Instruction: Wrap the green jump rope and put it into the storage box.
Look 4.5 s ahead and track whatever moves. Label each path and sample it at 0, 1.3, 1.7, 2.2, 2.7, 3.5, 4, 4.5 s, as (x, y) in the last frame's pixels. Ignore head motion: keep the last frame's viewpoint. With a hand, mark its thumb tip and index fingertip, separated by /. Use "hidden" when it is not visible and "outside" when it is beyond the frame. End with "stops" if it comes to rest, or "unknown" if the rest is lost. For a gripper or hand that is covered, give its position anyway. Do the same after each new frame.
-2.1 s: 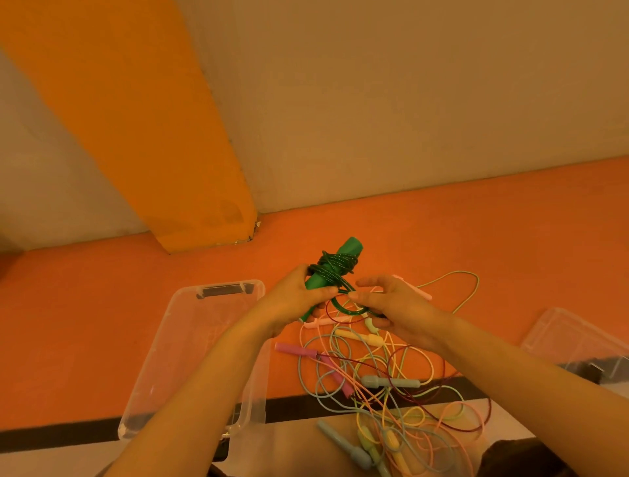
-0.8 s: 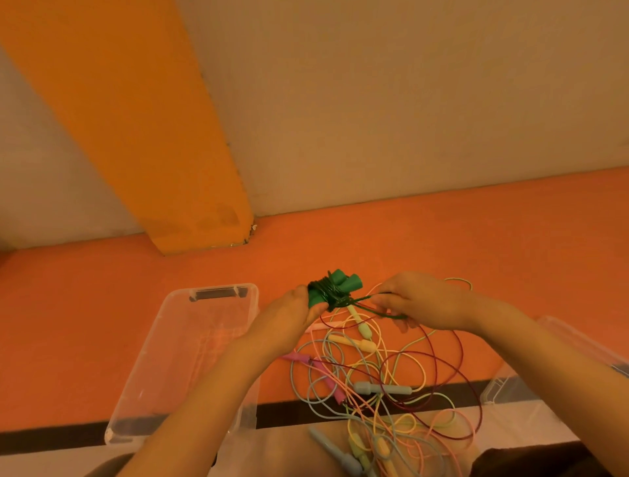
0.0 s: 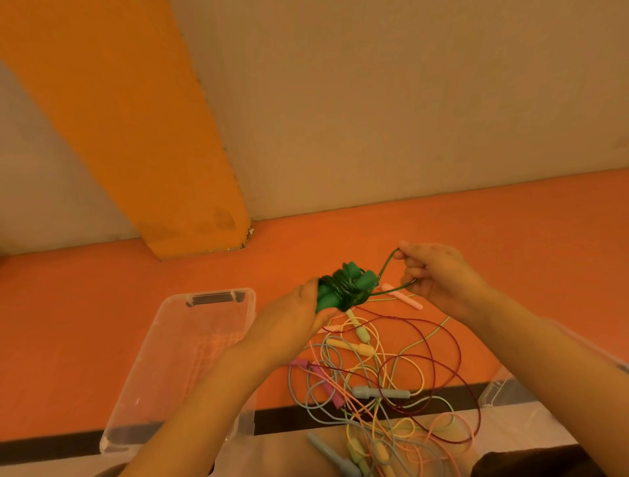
green jump rope: (347, 287) (378, 335) (367, 316) (357, 304) (354, 308) (343, 279) (298, 290) (199, 336)
left hand: (335, 301)/(322, 272) (365, 351)/(373, 290) (355, 334)/(353, 278) (343, 320)/(346, 272) (344, 324)/(352, 274) (341, 300)/(316, 251) (286, 295)/(285, 281) (193, 346)/(198, 313)
right hand: (396, 243)/(394, 255) (362, 294)/(366, 300) (368, 274)/(371, 289) (370, 282)/(356, 276) (361, 290)/(350, 283) (359, 277)/(344, 287) (298, 298)/(299, 288) (199, 338)/(206, 327)

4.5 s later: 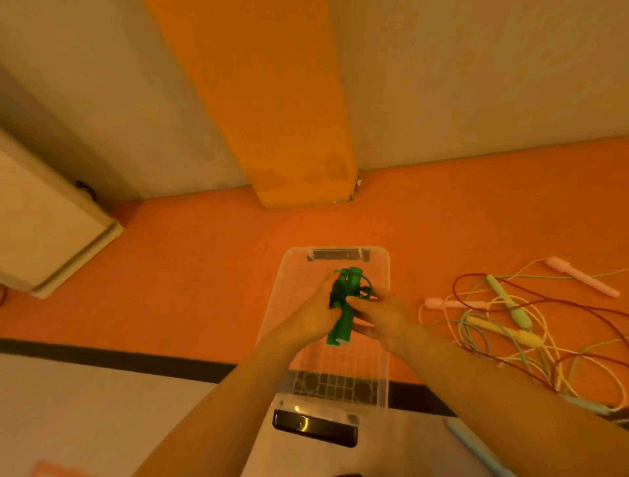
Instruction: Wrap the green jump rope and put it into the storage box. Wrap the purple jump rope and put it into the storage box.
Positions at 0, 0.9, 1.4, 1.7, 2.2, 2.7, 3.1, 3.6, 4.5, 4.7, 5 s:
green jump rope: (345, 299) (323, 359) (323, 364) (318, 361) stops
left hand: (339, 309)/(340, 271) (328, 375)/(325, 348) (318, 374)/(316, 345) (317, 367)/(316, 339) (329, 315)/(324, 275) (481, 265)/(481, 230) (544, 284)/(545, 250) (501, 300)/(500, 284) (433, 335)/(431, 327) (431, 340)/(426, 336) (447, 341)/(438, 334)
right hand: (346, 302)/(351, 289) (315, 364)/(325, 354) (313, 365)/(328, 350) (318, 350)/(333, 336) (339, 309)/(354, 292) (566, 273)/(578, 250) outside (554, 344)/(556, 330) (508, 359)/(497, 349) (507, 368)/(500, 358) (511, 365)/(509, 363)

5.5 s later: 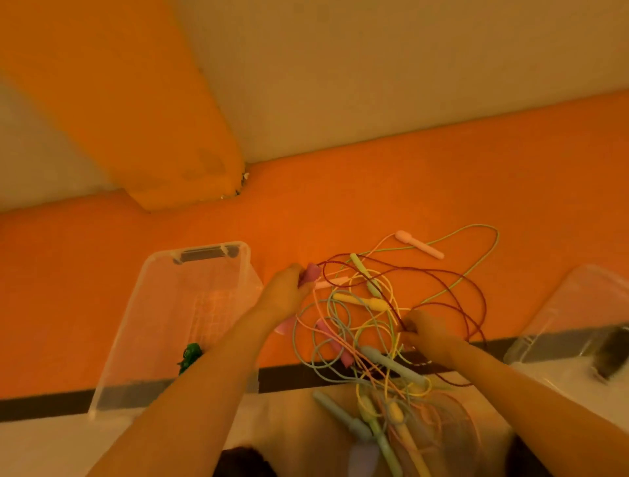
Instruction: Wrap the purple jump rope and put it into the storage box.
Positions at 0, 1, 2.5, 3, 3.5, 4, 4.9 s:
purple jump rope: (307, 277) (282, 225) (301, 222) (349, 217) (270, 206) (371, 233) (312, 231)
left hand: (312, 282)/(304, 279) (290, 243)/(288, 200) (331, 267)/(323, 247) (364, 262)/(361, 258) (302, 236)/(296, 232) (374, 265)/(383, 212) (319, 255)/(315, 211)
right hand: (403, 338)/(406, 338) (418, 265)/(412, 263) (418, 273)/(417, 267) (387, 274)/(387, 265) (443, 261)/(440, 259) (388, 256)/(384, 258) (428, 260)/(426, 266)

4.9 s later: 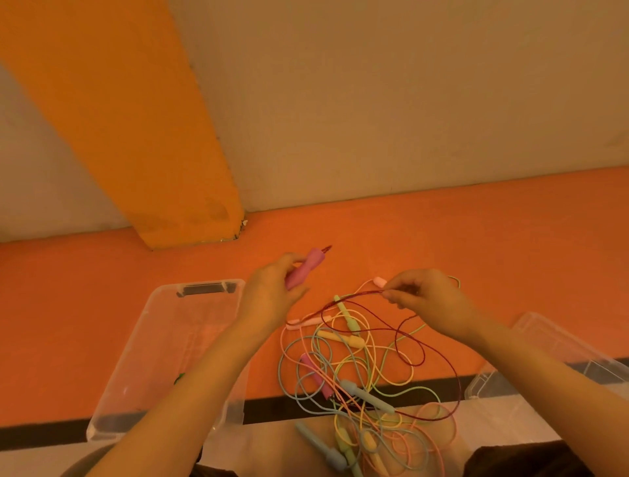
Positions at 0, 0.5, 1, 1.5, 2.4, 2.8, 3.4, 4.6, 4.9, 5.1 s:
purple jump rope: (305, 269) (338, 276) (288, 255) (341, 279) (295, 253) (333, 267) (300, 249) (311, 249) (270, 239) (282, 244)
left hand: (308, 287)/(307, 255) (342, 294)/(343, 260) (297, 272)/(289, 239) (345, 297)/(346, 264) (302, 269)/(295, 235) (338, 284)/(339, 250) (311, 267)/(301, 227) (320, 268)/(315, 227) (285, 255)/(271, 218) (296, 260)/(281, 223)
right hand: (384, 293)/(382, 297) (358, 302)/(354, 297) (398, 297)/(398, 301) (359, 293)/(358, 296) (388, 296)/(388, 297) (355, 289)/(352, 288) (374, 303)/(375, 313) (363, 289)/(359, 290) (393, 290)/(392, 291) (391, 284)/(387, 286)

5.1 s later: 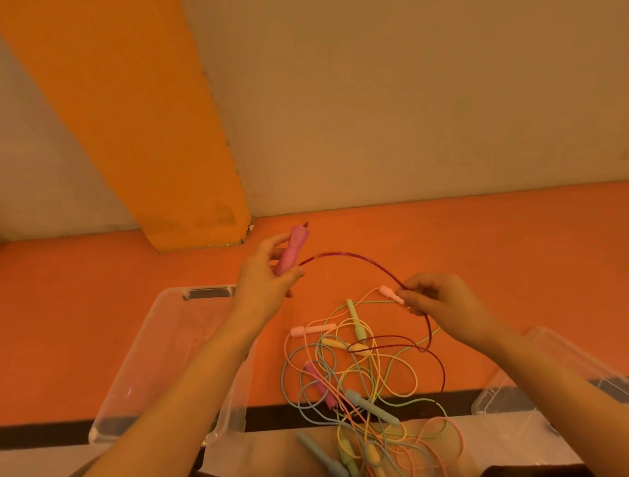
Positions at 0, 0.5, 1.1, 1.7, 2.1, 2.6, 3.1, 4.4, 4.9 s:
purple jump rope: (291, 251) (344, 277) (281, 244) (341, 276) (312, 261) (300, 263) (344, 284) (344, 276) (286, 249)
left hand: (304, 268)/(291, 230) (351, 297)/(352, 257) (294, 262)/(283, 221) (349, 295)/(350, 254) (320, 281)/(316, 241) (308, 281)/(302, 242) (353, 304)/(349, 269) (352, 299)/(349, 258) (297, 267)/(288, 231)
right hand: (400, 294)/(395, 297) (358, 295)/(356, 300) (400, 315)/(401, 315) (362, 293)/(365, 305) (379, 311)/(384, 313) (401, 303)/(404, 308) (357, 304)/(363, 307) (360, 294)/(359, 296) (396, 310)/(398, 311)

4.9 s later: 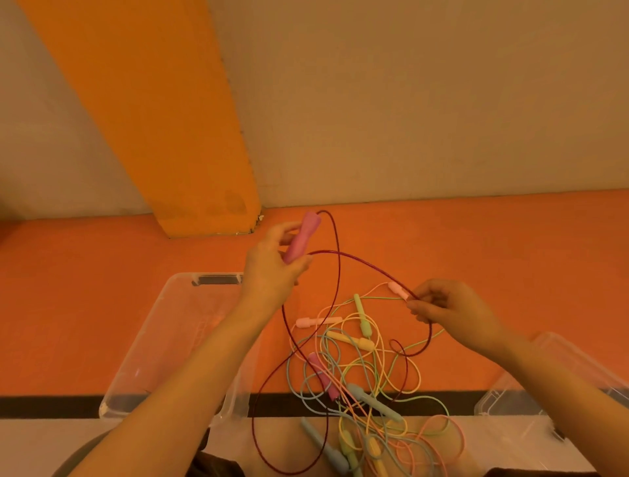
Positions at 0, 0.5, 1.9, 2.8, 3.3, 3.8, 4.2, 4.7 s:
purple jump rope: (301, 238) (361, 272) (345, 267) (325, 260) (316, 258) (350, 259) (323, 247) (356, 264)
left hand: (310, 257)/(303, 220) (369, 297)/(368, 255) (352, 292)/(346, 243) (325, 277)/(323, 249) (319, 273)/(311, 246) (354, 281)/(348, 252) (327, 266)/(319, 237) (360, 286)/(358, 259)
right hand: (408, 305)/(409, 307) (374, 289)/(377, 296) (385, 293)/(387, 294) (390, 306)/(389, 304) (397, 314)/(396, 323) (365, 290)/(361, 290) (392, 301)/(384, 294) (377, 286)/(376, 281)

